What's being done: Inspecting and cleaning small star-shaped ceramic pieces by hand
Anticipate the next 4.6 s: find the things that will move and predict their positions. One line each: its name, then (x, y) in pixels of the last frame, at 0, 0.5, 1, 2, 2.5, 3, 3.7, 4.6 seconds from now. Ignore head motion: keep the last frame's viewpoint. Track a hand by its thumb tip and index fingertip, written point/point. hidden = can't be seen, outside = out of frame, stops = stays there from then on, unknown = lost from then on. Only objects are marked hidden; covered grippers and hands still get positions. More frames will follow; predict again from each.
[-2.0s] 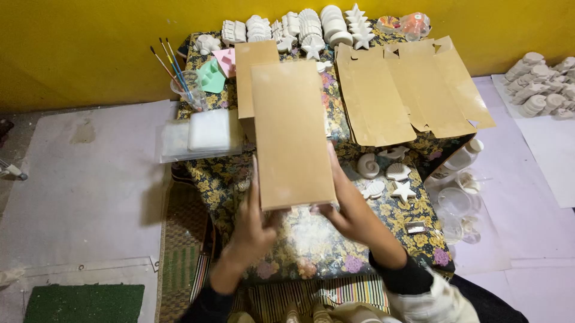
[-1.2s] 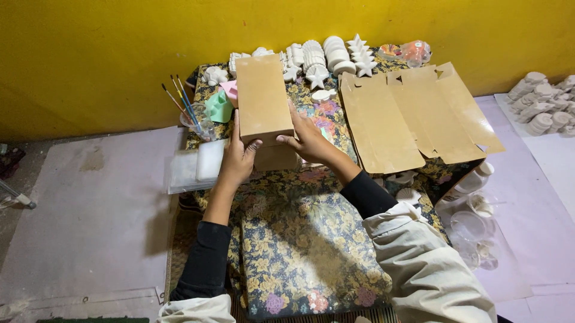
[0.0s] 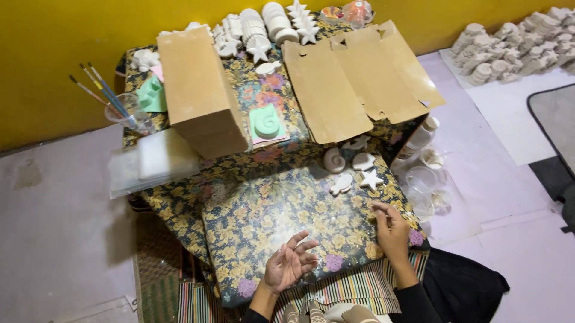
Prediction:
white ceramic star: (371, 179) (371, 179) (371, 181) (295, 257) (283, 274) (300, 240) (281, 255) (280, 256)
small piece of sandpaper: hidden (384, 217) (387, 178) (310, 246) (300, 249) (325, 239) (323, 239) (306, 253)
left hand: (285, 242)/(307, 231) (370, 265)/(386, 261) (370, 269)/(367, 267) (344, 291)/(336, 283) (312, 248)/(318, 251) (299, 263)/(305, 259) (265, 239)/(292, 235) (300, 253)/(289, 241)
right hand: (378, 213)/(372, 203) (387, 220)/(387, 209) (365, 192)/(382, 188) (307, 266)/(310, 248) (294, 258)/(291, 255) (304, 250)/(316, 245) (323, 247)/(311, 249) (315, 250)/(318, 243)

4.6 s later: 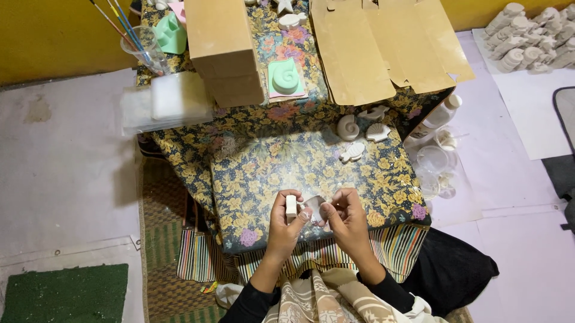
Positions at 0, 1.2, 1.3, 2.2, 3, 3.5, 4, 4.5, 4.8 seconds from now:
white ceramic star: (291, 206) (289, 203) (289, 203) (292, 200) (301, 203) (303, 204) (299, 197) (296, 205) (295, 197)
small piece of sandpaper: (315, 207) (337, 197) (337, 197) (299, 207) (309, 196) (312, 194) (305, 201) (304, 196) (300, 199)
left hand: (310, 206)/(300, 194) (271, 188)/(293, 188) (269, 188)/(293, 188) (275, 192)/(303, 179) (296, 189)/(307, 196) (299, 186)/(307, 197) (294, 186)/(303, 190) (293, 185)/(300, 196) (290, 184)/(297, 193)
right hand: (325, 205)/(328, 198) (330, 206)/(339, 208) (331, 207)/(340, 208) (314, 229)/(297, 211) (317, 216)/(309, 199) (318, 212)/(308, 201) (314, 217)/(303, 207) (311, 215)/(300, 203) (306, 218)/(295, 206)

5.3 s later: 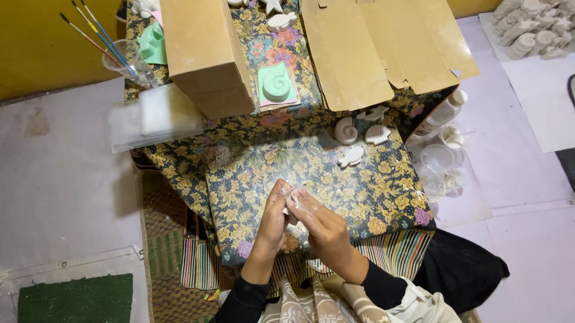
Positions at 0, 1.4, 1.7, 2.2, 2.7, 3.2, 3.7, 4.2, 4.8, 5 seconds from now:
white ceramic star: (290, 205) (292, 207) (294, 209) (295, 206) (301, 205) (299, 196) (302, 201) (300, 197) (302, 201) (299, 198)
small piece of sandpaper: (296, 196) (304, 197) (305, 198) (299, 208) (328, 182) (307, 196) (315, 190) (304, 206) (315, 187) (307, 203)
left hand: (285, 187)/(292, 197) (283, 190)/(295, 199) (286, 193)/(295, 201) (287, 193)/(295, 203) (280, 192)/(297, 198) (299, 203)/(297, 190) (300, 206)/(292, 185) stops
right hand: (300, 217)/(290, 205) (310, 217)/(299, 208) (310, 215)/(301, 208) (300, 228)/(294, 219) (336, 196)/(322, 186) (326, 214)/(309, 201) (328, 210)/(313, 197) (310, 225)/(302, 214) (332, 204)/(316, 191) (315, 218)/(304, 212)

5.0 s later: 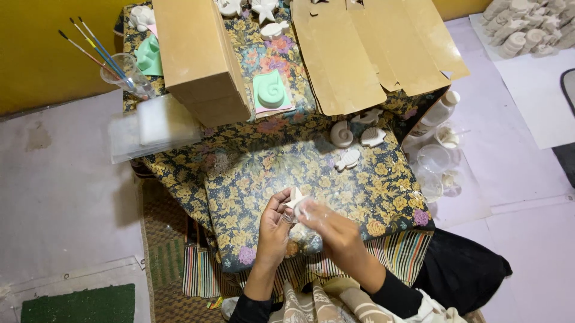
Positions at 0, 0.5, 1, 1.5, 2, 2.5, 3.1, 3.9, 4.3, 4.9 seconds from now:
small piece of sandpaper: (303, 208) (305, 206) (297, 218) (302, 202) (302, 216) (304, 205) (304, 211) (305, 203) stops
left hand: (294, 210)/(291, 190) (294, 209)/(294, 190) (291, 206)/(293, 190) (287, 203)/(291, 188) (282, 202)/(286, 186) (289, 203)/(295, 188) (284, 200)/(290, 186) (288, 205)/(291, 188) stops

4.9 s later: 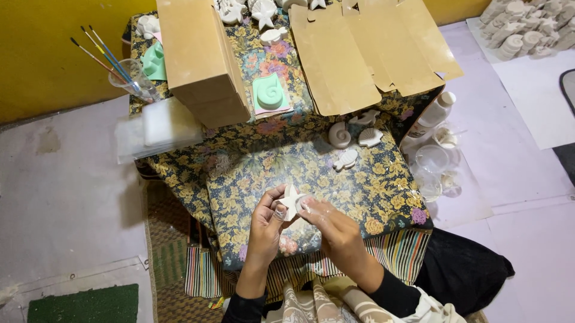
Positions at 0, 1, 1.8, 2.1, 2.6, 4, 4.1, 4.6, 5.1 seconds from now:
white ceramic star: (290, 202) (291, 203) (291, 205) (289, 205) (285, 202) (289, 205) (290, 206) (289, 213) (299, 222)
small piece of sandpaper: (303, 204) (296, 214) (301, 205) (298, 212) (317, 214) (297, 215) (300, 212) (293, 207) (295, 199)
left hand: (284, 205)/(286, 188) (286, 210)/(288, 191) (283, 206)/(291, 191) (279, 204)/(288, 190) (273, 202)/(281, 187) (283, 208)/(290, 191) (284, 208)/(291, 192) (292, 214)/(298, 197) (292, 216)/(299, 200)
right hand: (313, 224)/(300, 214) (306, 231)/(294, 223) (310, 220)/(299, 215) (308, 233)/(297, 222) (330, 230)/(315, 223) (307, 231)/(296, 225) (306, 229)/(296, 223) (302, 229)/(292, 219) (308, 217)/(296, 210)

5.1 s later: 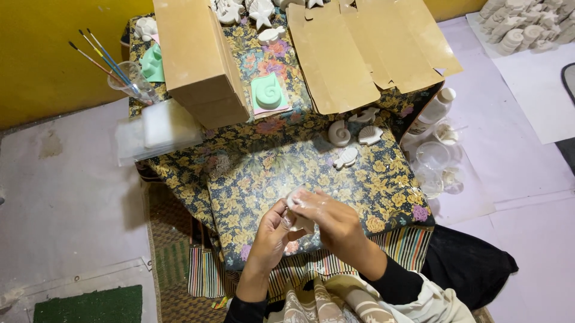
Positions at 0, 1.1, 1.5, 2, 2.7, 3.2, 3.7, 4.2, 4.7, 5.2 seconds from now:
white ceramic star: (301, 221) (300, 221) (291, 213) (291, 213) (292, 215) (289, 213) (285, 209) (286, 209) (290, 211) (285, 206)
small piece of sandpaper: (296, 198) (316, 191) (300, 212) (306, 207) (322, 193) (305, 199) (295, 212) (295, 213) (309, 197) (292, 210)
left hand: (293, 215)/(300, 199) (288, 218)/(300, 205) (283, 213)/(293, 200) (283, 214)/(288, 199) (282, 216)/(285, 198) (283, 217)/(284, 198) stops
right hand: (309, 215)/(297, 208) (329, 201)/(317, 198) (310, 231)/(300, 224) (313, 229)/(301, 218) (333, 215)/(320, 197) (317, 217)/(302, 208) (305, 228)/(293, 219) (306, 225)/(293, 220) (324, 216)/(307, 202) (302, 230)/(290, 220)

